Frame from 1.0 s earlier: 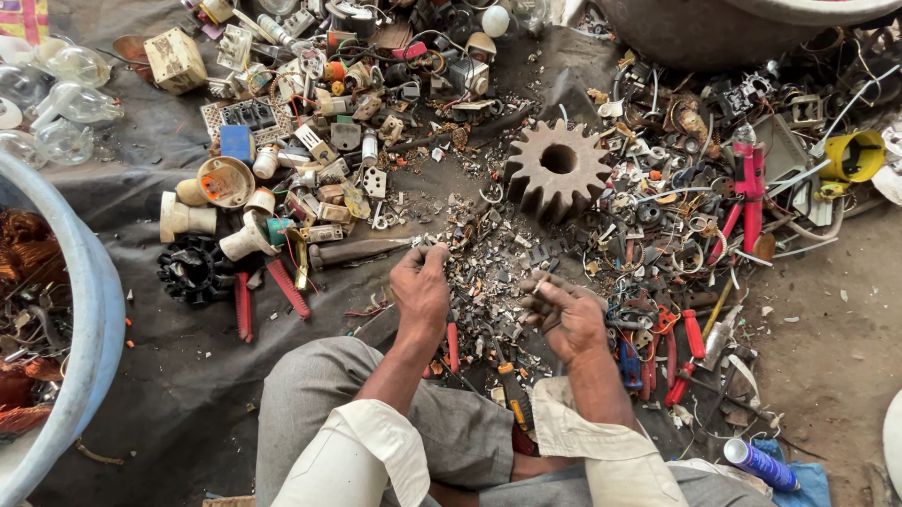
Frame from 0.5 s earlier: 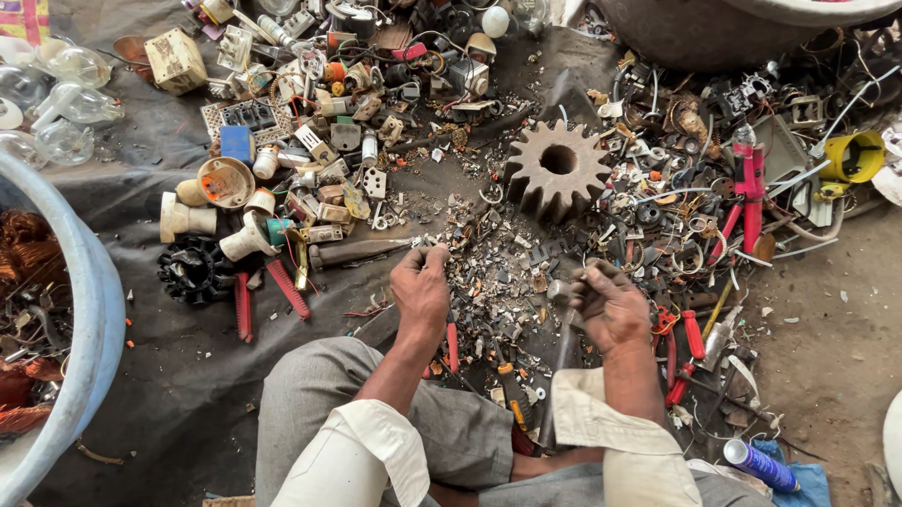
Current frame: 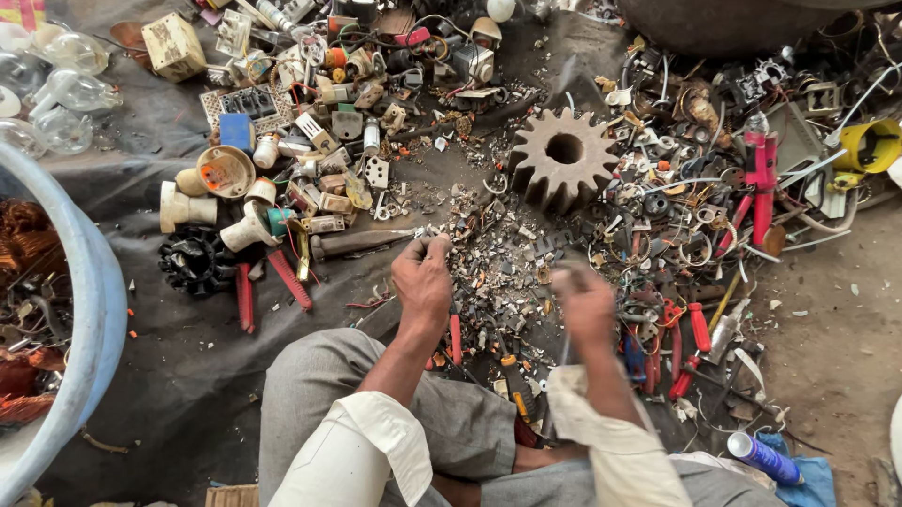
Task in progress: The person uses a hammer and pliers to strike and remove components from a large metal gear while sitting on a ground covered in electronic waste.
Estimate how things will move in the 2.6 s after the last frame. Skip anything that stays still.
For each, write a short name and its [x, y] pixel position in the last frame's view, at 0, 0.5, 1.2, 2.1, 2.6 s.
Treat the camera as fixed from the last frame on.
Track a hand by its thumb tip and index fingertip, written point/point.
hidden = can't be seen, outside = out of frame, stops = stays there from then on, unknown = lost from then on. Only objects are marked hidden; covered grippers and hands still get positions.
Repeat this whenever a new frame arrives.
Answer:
right hand: [559, 275]/[556, 266] [519, 297]/[517, 274] [485, 309]/[487, 301] [488, 258]/[494, 238] [508, 295]/[511, 281]

